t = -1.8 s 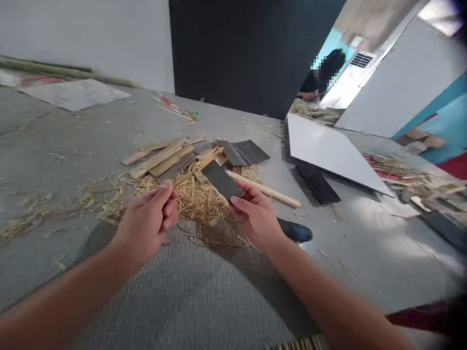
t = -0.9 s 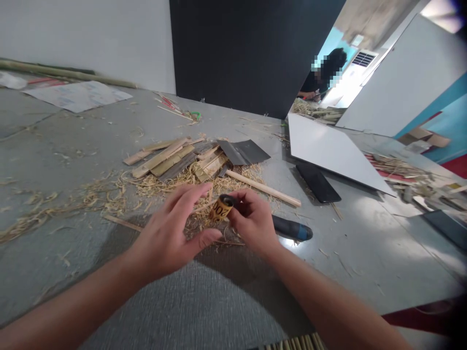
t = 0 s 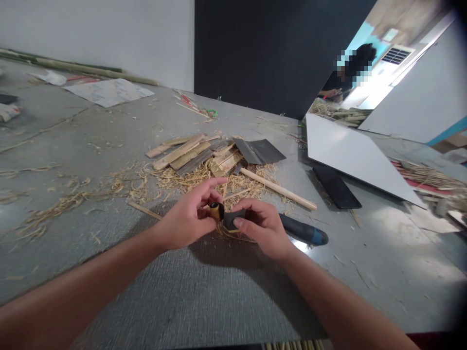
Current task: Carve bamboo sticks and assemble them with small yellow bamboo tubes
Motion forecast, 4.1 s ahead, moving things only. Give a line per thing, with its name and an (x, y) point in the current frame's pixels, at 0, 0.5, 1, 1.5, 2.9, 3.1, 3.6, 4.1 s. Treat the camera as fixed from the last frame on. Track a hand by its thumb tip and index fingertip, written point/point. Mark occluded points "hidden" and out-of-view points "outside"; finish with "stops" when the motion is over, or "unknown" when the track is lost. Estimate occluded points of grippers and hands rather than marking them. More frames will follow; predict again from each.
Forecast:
black sandpaper strip with yellow back: (228, 217) (231, 207) (234, 198) (234, 200) (233, 199) (234, 196) (236, 191) (235, 190)
left hand: (216, 221)/(226, 182) (225, 213)/(221, 194) (211, 202)/(217, 197) (221, 205)/(212, 203) (215, 198)/(215, 185) (212, 195)/(211, 181) (207, 189)/(202, 177) (206, 186)/(200, 178)
right hand: (234, 220)/(232, 215) (242, 205)/(243, 201) (253, 193)/(258, 191) (250, 195)/(255, 192) (253, 194)/(259, 191) (256, 191)/(263, 188) (262, 186)/(270, 186) (260, 187)/(269, 186)

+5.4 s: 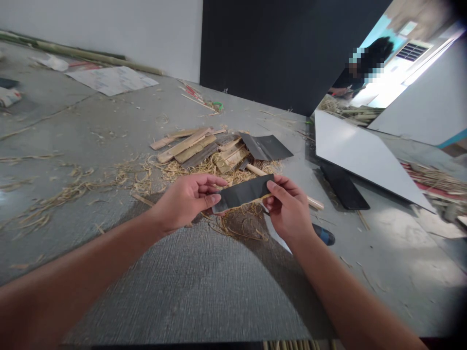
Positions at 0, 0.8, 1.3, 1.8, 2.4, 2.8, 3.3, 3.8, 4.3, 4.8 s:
black sandpaper strip with yellow back: (243, 193) (272, 203) (264, 206) (247, 187) (250, 175) (254, 176) (248, 159) (291, 62) stops
thin carved bamboo stick: hidden (237, 175) (246, 184) (243, 185) (237, 188) (248, 197) (258, 177) (324, 54) (327, 57) (322, 68)
left hand: (225, 197)/(228, 186) (215, 183)/(213, 185) (217, 190)/(213, 198) (212, 186)/(206, 196) (220, 194)/(211, 206) (234, 211)/(234, 206) (237, 189)/(243, 197) (290, 87)/(270, 121) (283, 85)/(269, 115) (280, 86)/(256, 122)
right hand: (269, 183)/(274, 180) (273, 179)/(272, 178) (267, 185)/(268, 183) (266, 192)/(264, 175) (271, 179)/(265, 188) (276, 178)/(269, 185) (272, 162)/(263, 171) (311, 70)/(301, 81) (298, 71)/(294, 84) (298, 70)/(289, 79)

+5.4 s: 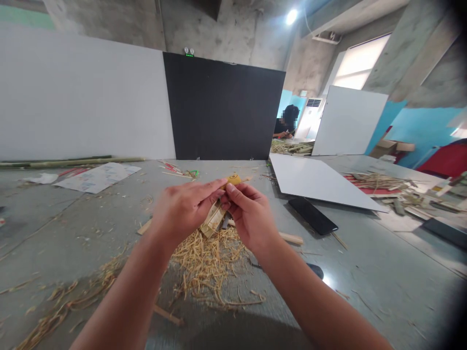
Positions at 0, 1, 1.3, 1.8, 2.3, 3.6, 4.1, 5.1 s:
black sandpaper strip with yellow back: (233, 181) (225, 213) (228, 215) (228, 213) (229, 214) (219, 207) (228, 205) (222, 213)
thin carved bamboo stick: (244, 181) (228, 190) (227, 191) (228, 195) (226, 196) (225, 196) (243, 198) (228, 200)
left hand: (217, 194)/(227, 181) (214, 197)/(221, 191) (211, 196)/(219, 190) (212, 200)/(226, 197) (219, 198)/(222, 196) (207, 206)/(216, 206) (208, 204)/(219, 206) (215, 197)/(218, 205)
right hand: (228, 186)/(230, 190) (229, 192)/(226, 191) (231, 194)/(228, 190) (231, 197)/(227, 197) (229, 200)/(225, 195) (225, 203)/(222, 199) (226, 205)/(223, 199) (226, 204)/(219, 198)

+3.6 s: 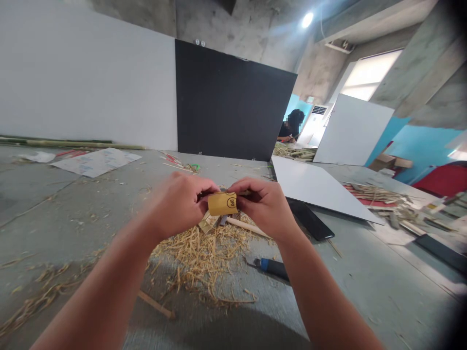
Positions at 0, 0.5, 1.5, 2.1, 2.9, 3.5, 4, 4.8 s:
black sandpaper strip with yellow back: (223, 202) (232, 201) (225, 209) (221, 194) (223, 193) (227, 195) (206, 265) (185, 328)
thin carved bamboo stick: (230, 192) (248, 195) (232, 196) (234, 194) (235, 193) (242, 184) (298, 228) (250, 291)
left hand: (211, 200)/(219, 201) (211, 199)/(222, 201) (219, 192)/(221, 201) (217, 196)/(223, 198) (219, 195)/(226, 197) (231, 202)/(230, 210) (211, 277)/(209, 279) (184, 335)/(189, 335)
right hand: (230, 199)/(227, 194) (230, 201)/(227, 194) (230, 200)/(224, 194) (229, 198)/(227, 194) (228, 197)/(226, 190) (237, 188)/(237, 174) (332, 169)/(326, 164) (203, 342)/(187, 332)

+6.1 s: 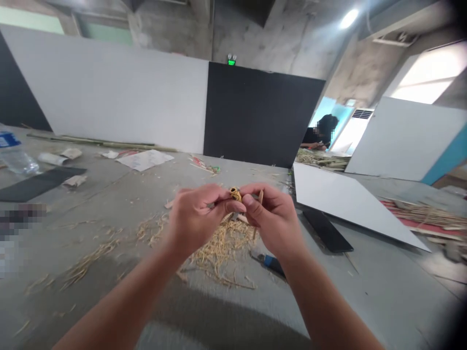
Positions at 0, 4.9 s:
thin carved bamboo stick: (259, 207) (250, 190)
left hand: (242, 200)/(229, 214) (233, 192)/(234, 193)

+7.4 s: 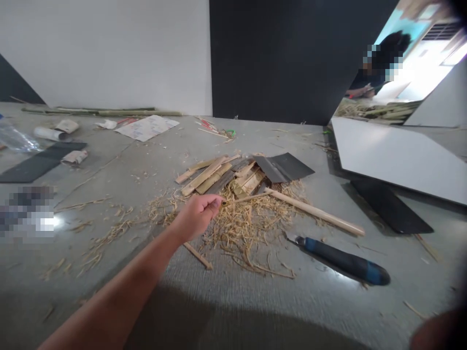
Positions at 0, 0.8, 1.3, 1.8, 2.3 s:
black sandpaper strip with yellow back: (221, 201) (225, 210) (227, 203) (231, 203) (237, 218)
thin carved bamboo stick: (244, 198) (250, 205) (250, 200) (254, 201) (258, 221)
left hand: (221, 202)/(220, 216) (224, 206)/(227, 208) (224, 206)/(229, 206) (224, 205)/(233, 203) (235, 213)/(237, 225)

